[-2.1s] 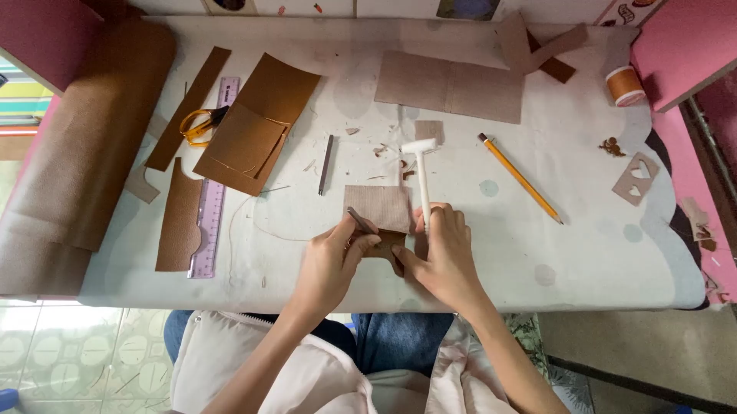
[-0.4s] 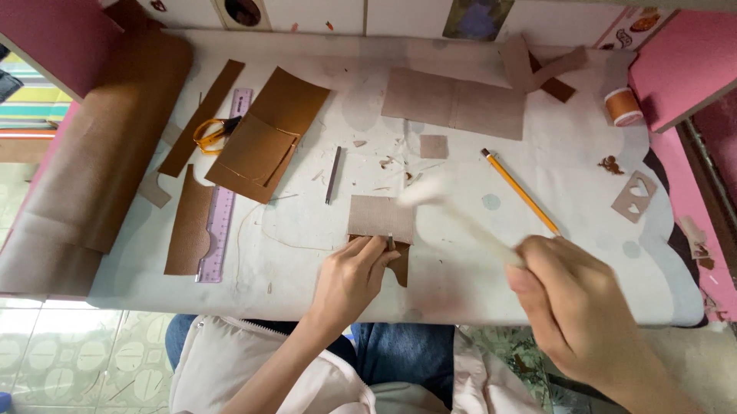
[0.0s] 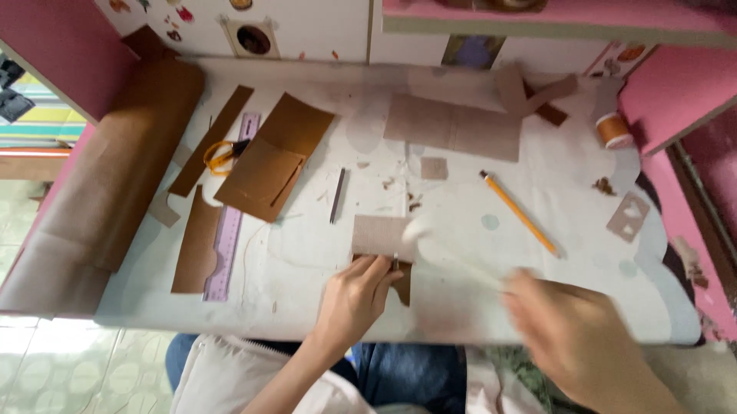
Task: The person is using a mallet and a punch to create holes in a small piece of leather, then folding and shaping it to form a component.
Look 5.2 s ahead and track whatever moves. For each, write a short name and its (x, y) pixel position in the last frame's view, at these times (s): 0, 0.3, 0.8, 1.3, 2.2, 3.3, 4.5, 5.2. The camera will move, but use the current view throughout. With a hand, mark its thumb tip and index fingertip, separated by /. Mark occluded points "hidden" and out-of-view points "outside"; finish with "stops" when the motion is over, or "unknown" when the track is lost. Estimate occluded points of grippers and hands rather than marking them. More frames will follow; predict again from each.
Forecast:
white mallet: (456, 260) (546, 263) (434, 268) (467, 258) (543, 234) (427, 211) (439, 209) (528, 259)
metal punch: (394, 262) (394, 263) (395, 264) (395, 267) (328, 233) (372, 250) (389, 255) (394, 261)
small folded brown leather piece: (383, 252) (383, 252) (383, 252) (382, 255) (369, 237) (385, 249) (386, 248) (384, 254)
left hand: (393, 269)/(382, 282) (393, 271)/(383, 279) (393, 270)/(385, 277) (394, 271)/(386, 276) (346, 235)/(350, 247) (387, 261)/(377, 265) (402, 266)/(385, 274) (399, 262)/(389, 287)
right hand: (510, 313)/(515, 310) (514, 302)/(516, 294) (499, 299)/(496, 288) (503, 310)/(499, 287) (552, 288)/(547, 326) (408, 274)/(419, 261) (426, 264)/(435, 265) (515, 307)/(508, 295)

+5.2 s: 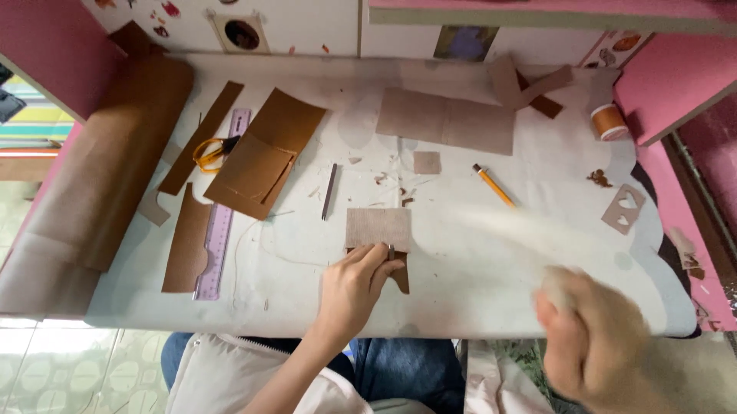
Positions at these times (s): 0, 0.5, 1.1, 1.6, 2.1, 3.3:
white mallet: (524, 247) (436, 253) (439, 262) (476, 267) (556, 207) (417, 200)
metal punch: (389, 251) (391, 242) (395, 248) (395, 259) (383, 236) (383, 245)
left hand: (394, 252)/(384, 278) (397, 254)/(386, 277) (399, 256)/(385, 278) (396, 258)/(382, 277) (392, 256)/(383, 276) (395, 254)/(377, 262)
right hand: (510, 296)/(504, 284) (508, 306)/(506, 283) (504, 314)/(505, 301) (503, 304)/(502, 282) (528, 273)/(529, 299) (403, 268)/(421, 247)

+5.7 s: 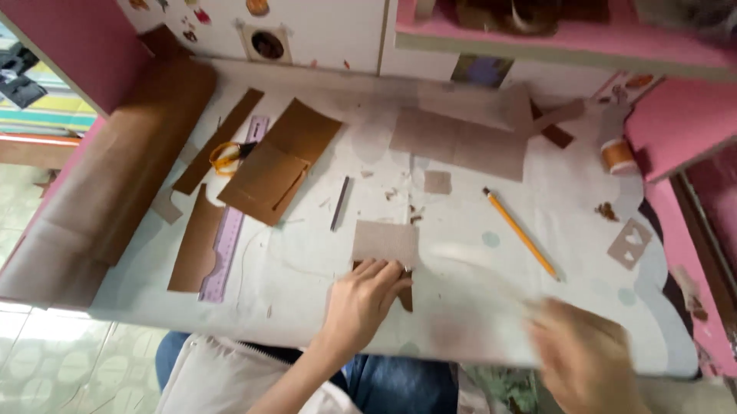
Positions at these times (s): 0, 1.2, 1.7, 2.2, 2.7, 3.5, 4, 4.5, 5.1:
white mallet: (489, 282) (440, 221) (439, 219) (437, 218) (436, 219) (435, 220) (461, 245) (465, 292) (461, 271)
metal punch: (407, 273) (389, 263) (384, 263) (387, 262) (390, 264) (391, 264) (404, 270) (410, 272) (409, 264)
left hand: (411, 274)/(395, 294) (400, 273)/(387, 280) (395, 271)/(385, 274) (398, 274)/(385, 279) (403, 276)/(388, 279) (405, 276)/(386, 281) (411, 277)/(396, 288) stops
right hand: (510, 329)/(518, 330) (410, 278)/(434, 273) (405, 283)/(428, 269) (409, 284)/(429, 270) (408, 284)/(428, 270) (407, 282)/(428, 270) (491, 282)/(486, 313) (515, 352)/(522, 357) (503, 340)/(514, 328)

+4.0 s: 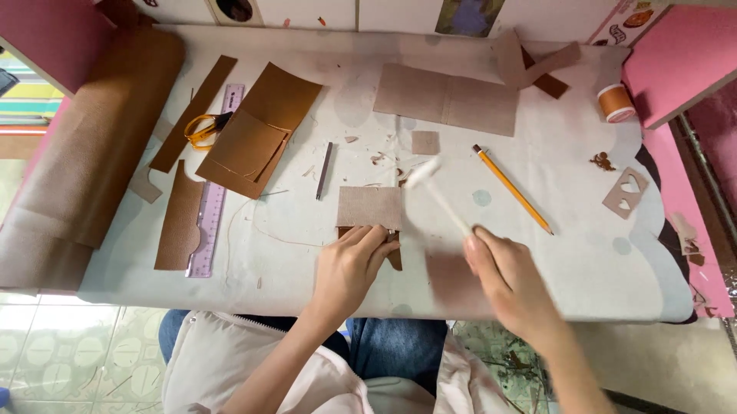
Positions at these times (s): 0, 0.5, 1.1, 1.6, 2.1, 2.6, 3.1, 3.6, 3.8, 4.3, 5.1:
white mallet: (446, 205) (451, 251) (451, 233) (598, 289) (446, 248) (480, 212) (448, 187) (440, 181) (439, 181) (438, 180) (457, 209)
metal punch: (389, 235) (396, 235) (394, 228) (396, 246) (393, 229) (307, 203) (368, 222) (368, 220) (370, 222) (377, 227) (391, 234)
small folded brown leather piece: (370, 223) (370, 221) (372, 215) (372, 234) (370, 218) (347, 209) (373, 221) stops
left hand: (396, 241)/(381, 253) (394, 241)/(380, 256) (394, 246)/(376, 255) (393, 244)/(374, 256) (393, 245)/(376, 255) (325, 203)/(328, 219) (384, 235)/(375, 237) (386, 236)/(372, 239) (387, 238)/(371, 240) (391, 240)/(374, 242) (396, 242)/(377, 257)
right hand: (477, 239)/(474, 271) (502, 307)/(509, 312) (495, 298)/(505, 286) (508, 298)/(506, 278) (493, 292)/(493, 282) (500, 249)/(500, 287) (409, 244)/(436, 236) (402, 251)/(424, 229) (400, 252)/(425, 229) (400, 252)/(424, 230) (493, 258)/(513, 277)

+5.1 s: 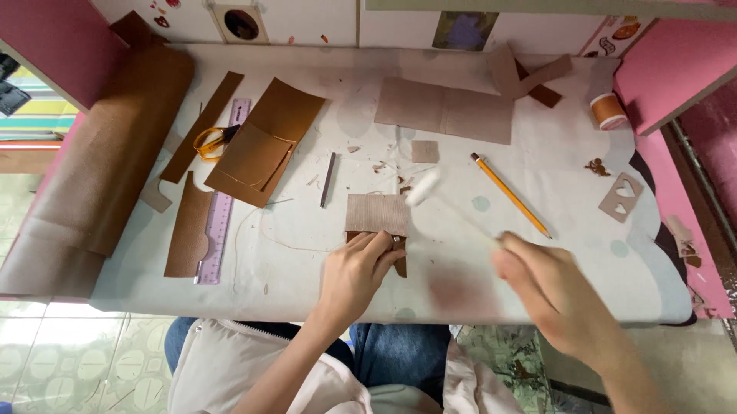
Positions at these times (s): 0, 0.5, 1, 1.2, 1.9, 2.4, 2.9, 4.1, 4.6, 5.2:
white mallet: (457, 214) (442, 260) (443, 259) (439, 266) (555, 295) (443, 257) (475, 251) (599, 195) stops
metal punch: (394, 239) (391, 237) (391, 241) (393, 236) (397, 251) (395, 238) (389, 252) (388, 226) (386, 220) (383, 229)
small folded brown leather piece: (378, 230) (378, 226) (374, 229) (374, 224) (378, 238) (380, 225) (377, 241) (392, 222) (391, 218) (388, 224)
left hand: (399, 247)/(381, 262) (400, 246)/(387, 263) (398, 246)/(387, 266) (389, 245)/(384, 255) (396, 252)/(383, 265) (399, 251)/(386, 266) (394, 255)/(384, 268) (403, 242)/(390, 244) stops
right hand: (493, 260)/(513, 278) (555, 301)/(524, 303) (499, 294)/(511, 294) (492, 298)/(509, 294) (509, 300)/(517, 284) (489, 292)/(507, 291) (512, 283)/(521, 283) unknown

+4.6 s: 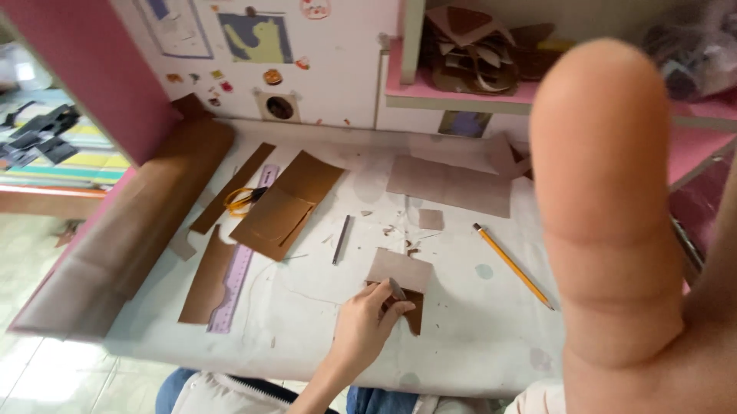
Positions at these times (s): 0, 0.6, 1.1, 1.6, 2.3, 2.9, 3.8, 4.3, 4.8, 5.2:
metal punch: (395, 289) (392, 297) (387, 296) (355, 250) (342, 202) stops
small folded brown leather piece: (398, 286) (396, 293) (395, 285) (398, 287) (402, 290) (418, 354) (409, 318) (411, 301) (426, 285) (426, 290)
needle with tan thread: (298, 261) (298, 261) (298, 261) (298, 261) (296, 255) (250, 212) (371, 300) (368, 297) (398, 294) (402, 292)
left hand: (408, 303)/(388, 312) (403, 308)/(392, 313) (394, 304)/(396, 308) (368, 264)/(360, 267) (298, 263)/(291, 265) (236, 181)/(239, 189) (398, 308)/(394, 300) (396, 290)/(400, 279) (394, 299)/(397, 293) (402, 293)/(401, 293)

